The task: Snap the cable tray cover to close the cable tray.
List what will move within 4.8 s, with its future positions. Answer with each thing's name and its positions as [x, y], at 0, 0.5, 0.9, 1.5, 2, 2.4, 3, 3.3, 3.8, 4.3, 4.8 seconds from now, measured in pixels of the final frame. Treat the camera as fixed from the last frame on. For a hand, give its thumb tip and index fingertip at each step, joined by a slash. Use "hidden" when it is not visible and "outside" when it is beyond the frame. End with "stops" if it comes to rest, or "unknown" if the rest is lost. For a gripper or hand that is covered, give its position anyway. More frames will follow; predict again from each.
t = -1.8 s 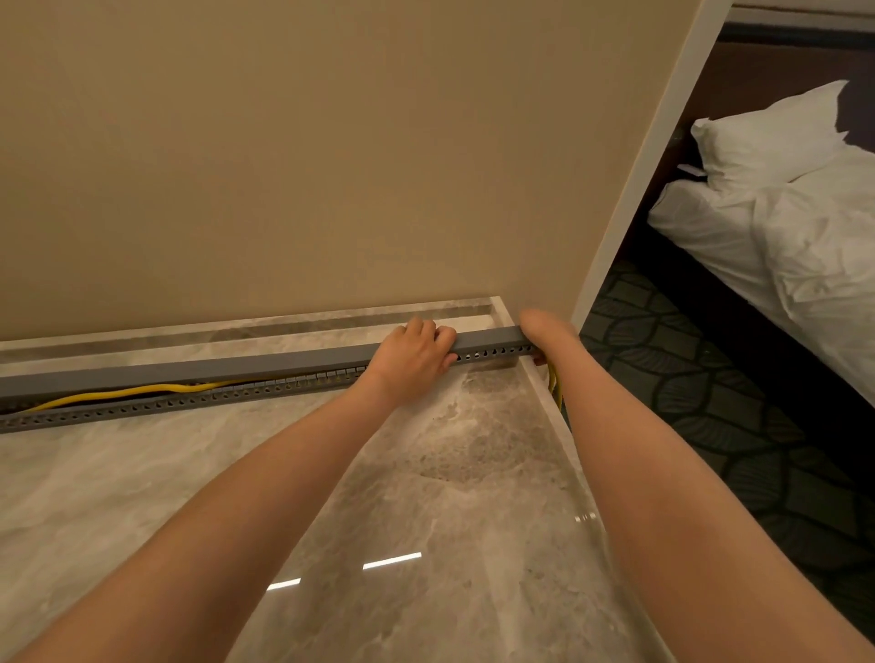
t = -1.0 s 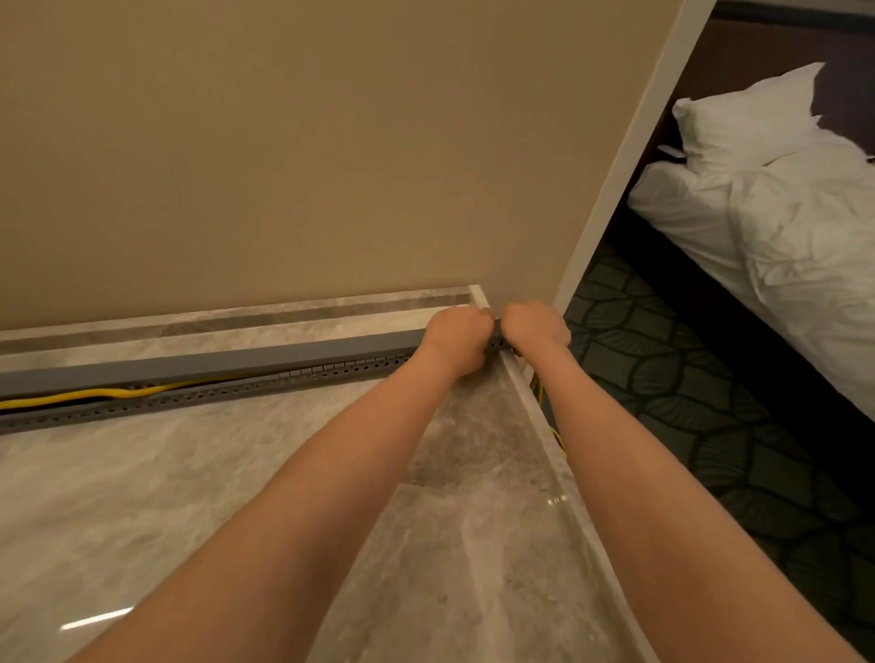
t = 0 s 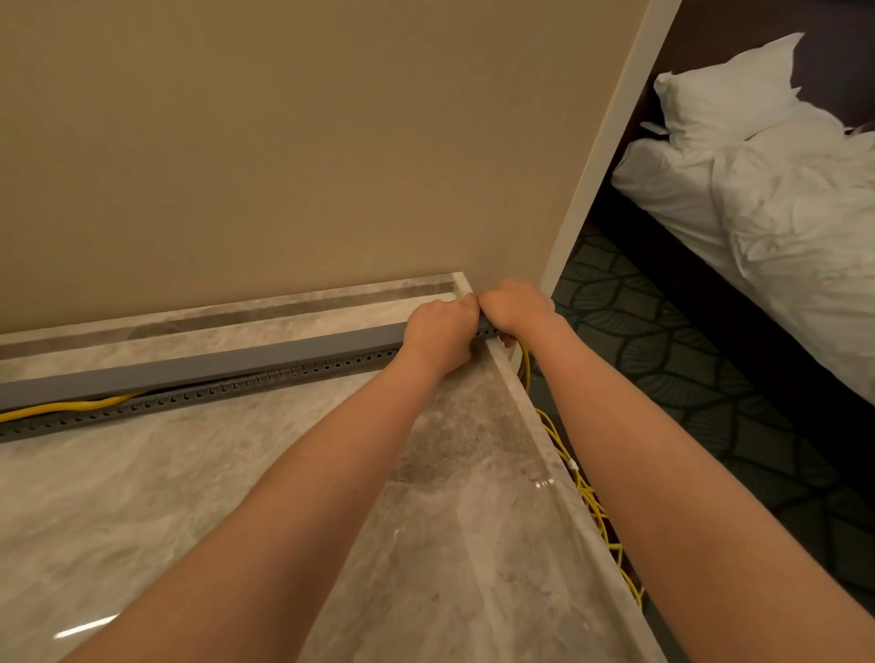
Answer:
long gray cable tray cover: [212, 365] [208, 365] [207, 365] [203, 365] [185, 363] [178, 365] [138, 374] [137, 377] [146, 370] [110, 372] [127, 366]
gray slotted cable tray: [212, 392] [209, 391] [208, 392] [204, 392] [187, 393] [181, 394] [144, 405] [142, 406] [150, 400] [118, 408] [124, 403]
left hand: [457, 324]/[462, 302] [450, 293]/[447, 327] [434, 312]/[442, 330] [461, 284]/[451, 317] [432, 342]/[429, 314] [427, 343]/[431, 311] [357, 364]/[345, 332] [354, 367]/[347, 333] [359, 370]/[349, 330] [321, 366]/[329, 334] [330, 357]/[330, 319]
right hand: [488, 299]/[490, 328] [486, 301]/[489, 317] [486, 303]/[489, 322] [479, 285]/[476, 307] [480, 331]/[467, 317] [493, 335]/[465, 310] [419, 348]/[409, 321] [408, 353]/[412, 325] [407, 325]/[399, 313] [370, 350]/[362, 325] [410, 325]/[409, 313]

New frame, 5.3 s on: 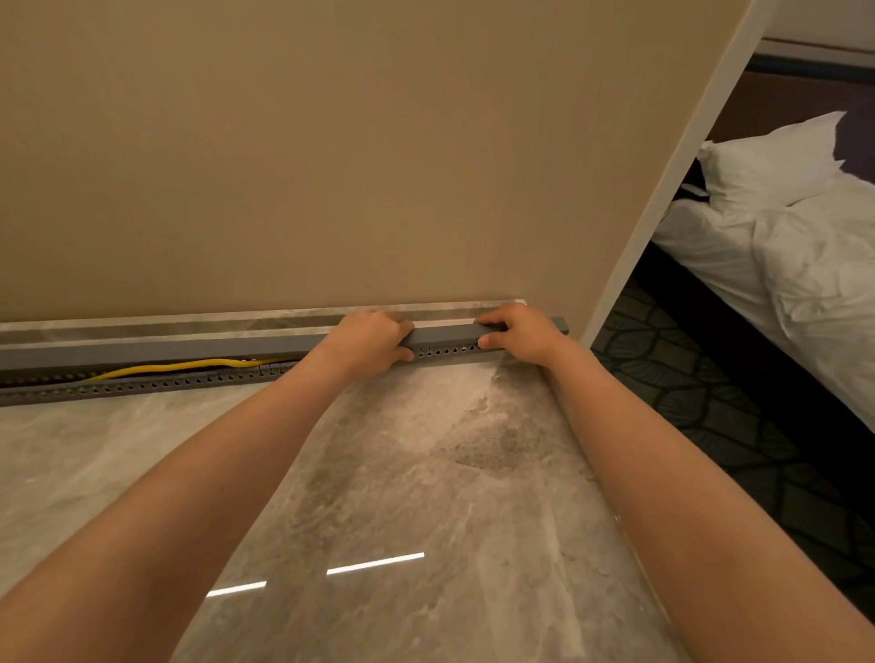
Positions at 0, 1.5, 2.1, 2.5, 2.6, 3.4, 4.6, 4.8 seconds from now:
long gray cable tray cover: [253, 347] [169, 357] [159, 365] [156, 360] [155, 359] [151, 351] [155, 371] [157, 371]
gray slotted cable tray: [253, 375] [163, 384] [164, 387] [162, 386] [162, 385] [148, 385] [142, 393] [130, 394]
left hand: [414, 343]/[403, 328] [261, 362]/[266, 354] [177, 382]/[188, 366] [192, 387]/[193, 359] [199, 383]/[199, 364] [248, 351]/[264, 315] [238, 360]/[258, 332] [238, 364]/[249, 344]
right hand: [478, 340]/[473, 322] [302, 362]/[303, 342] [247, 358]/[244, 358] [283, 349]/[291, 345] [285, 348]/[291, 343] [288, 354]/[270, 326] [304, 371]/[301, 353] [354, 365]/[355, 349]

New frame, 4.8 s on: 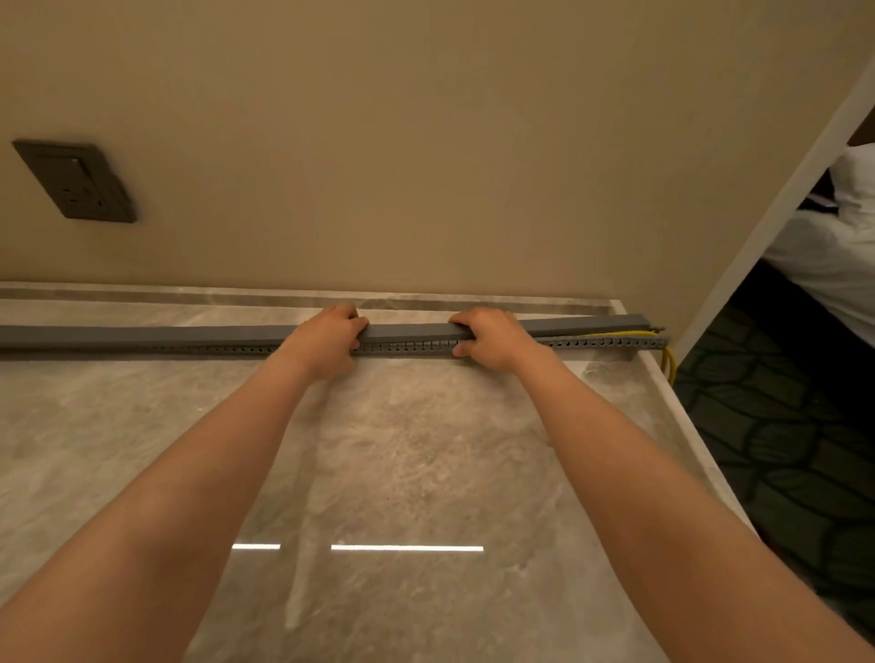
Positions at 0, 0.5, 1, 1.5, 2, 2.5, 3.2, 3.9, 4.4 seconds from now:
long gray cable tray cover: [294, 334] [340, 333] [383, 332] [398, 332] [420, 337] [411, 335] [423, 327] [419, 326] [412, 327]
gray slotted cable tray: [273, 350] [339, 350] [381, 348] [396, 346] [417, 350] [408, 346] [421, 342] [417, 343] [411, 344]
left hand: [356, 335]/[363, 319] [474, 338]/[473, 327] [593, 330]/[588, 310] [591, 331]/[589, 317] [603, 344]/[615, 313] [606, 335]/[621, 311] [611, 331]/[618, 318] stops
right hand: [453, 346]/[453, 332] [564, 350]/[563, 324] [623, 343]/[620, 307] [646, 338]/[644, 315] [660, 344]/[651, 327] [662, 339]/[649, 327] [653, 339]/[651, 324] [650, 315]/[648, 327] [642, 320]/[643, 334]

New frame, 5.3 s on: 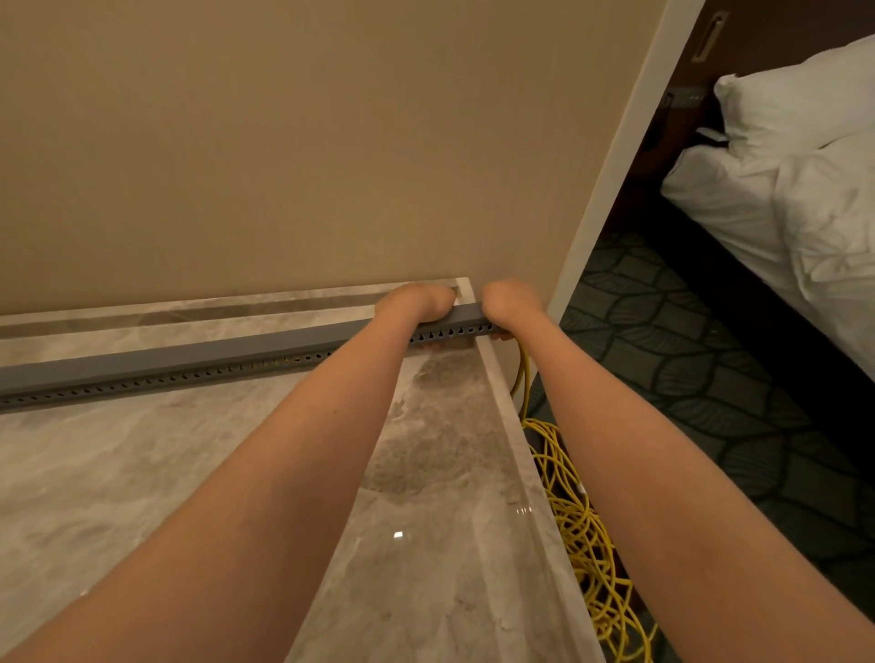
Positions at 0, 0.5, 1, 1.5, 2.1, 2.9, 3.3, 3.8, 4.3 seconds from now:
long gray cable tray cover: [219, 350] [217, 352] [219, 354] [221, 351] [226, 351] [184, 350] [175, 358] [188, 356] [190, 358]
gray slotted cable tray: [219, 370] [216, 373] [219, 373] [220, 370] [225, 370] [186, 372] [177, 376] [189, 375] [191, 377]
left hand: [437, 298]/[440, 317] [436, 298]/[437, 319] [436, 298]/[437, 318] [441, 297]/[441, 317] [445, 289]/[444, 301] [429, 283]/[414, 318] [446, 325]/[447, 299] [438, 330]/[430, 320] [433, 335]/[437, 329]
right hand: [495, 308]/[487, 332] [489, 294]/[488, 316] [480, 285]/[484, 305] [475, 280]/[485, 307] [489, 297]/[484, 309] [466, 272]/[474, 310] [468, 282]/[487, 302] [496, 283]/[492, 303] [490, 288]/[485, 315]

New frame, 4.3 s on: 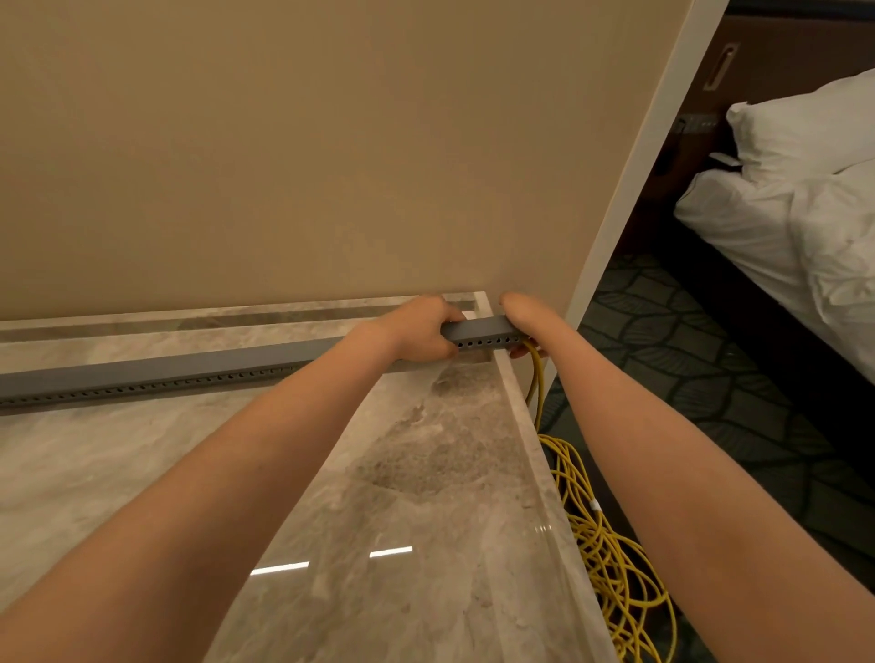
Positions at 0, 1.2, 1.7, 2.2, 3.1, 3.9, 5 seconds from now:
long gray cable tray cover: [226, 360] [251, 359] [249, 356] [254, 356] [256, 356] [253, 355] [268, 352]
gray slotted cable tray: [226, 377] [250, 375] [248, 375] [254, 373] [256, 377] [251, 372] [266, 370]
left hand: [452, 344]/[455, 339] [460, 316]/[460, 334] [473, 302]/[465, 320] [473, 307]/[466, 320] [476, 302]/[462, 328] [500, 323]/[492, 319] [501, 328]/[507, 306]
right hand: [506, 302]/[502, 327] [502, 306]/[502, 324] [496, 293]/[503, 329] [500, 300]/[499, 333] [509, 293]/[506, 328] [508, 335]/[510, 315] [518, 337]/[512, 315]

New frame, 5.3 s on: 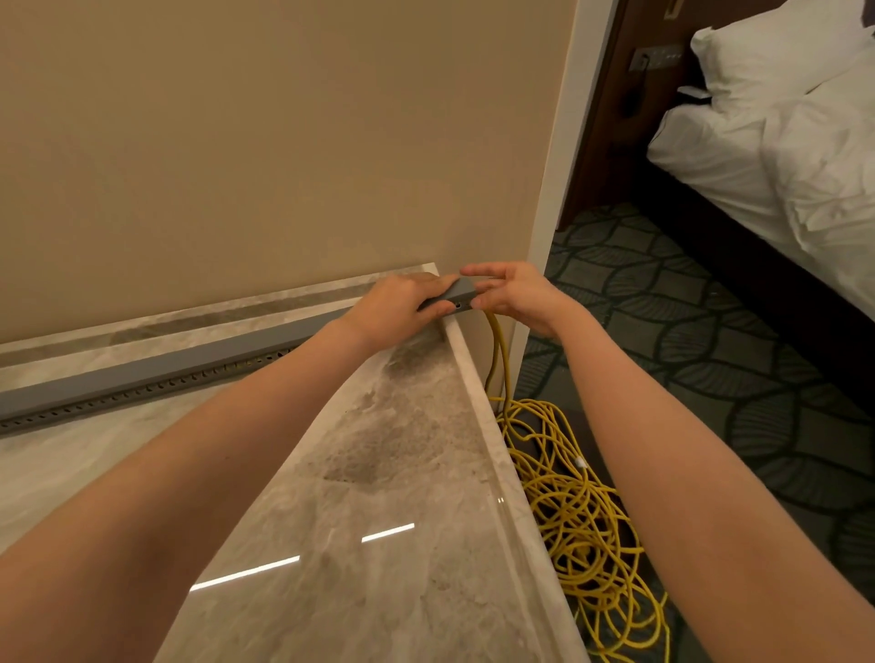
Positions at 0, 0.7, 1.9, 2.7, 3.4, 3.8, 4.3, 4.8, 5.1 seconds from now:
long gray cable tray cover: [212, 354] [204, 357] [212, 358] [221, 355] [175, 360] [177, 362] [180, 359] [199, 353] [198, 355]
gray slotted cable tray: [212, 372] [204, 376] [212, 377] [222, 375] [177, 381] [180, 379] [181, 376] [200, 371] [198, 373]
left hand: [451, 299]/[459, 268] [445, 302]/[455, 268] [425, 285]/[419, 309] [415, 284]/[424, 303] [408, 275]/[409, 303] [444, 298]/[432, 287] [437, 299]/[431, 287] [445, 299]/[442, 279] [444, 299]/[439, 285]
right hand: [472, 307]/[460, 276] [454, 284]/[455, 310] [449, 275]/[449, 297] [443, 273]/[451, 294] [455, 265]/[450, 282] [455, 259]/[454, 274] [450, 308]/[451, 285] [466, 309]/[455, 275] [474, 262]/[456, 282]

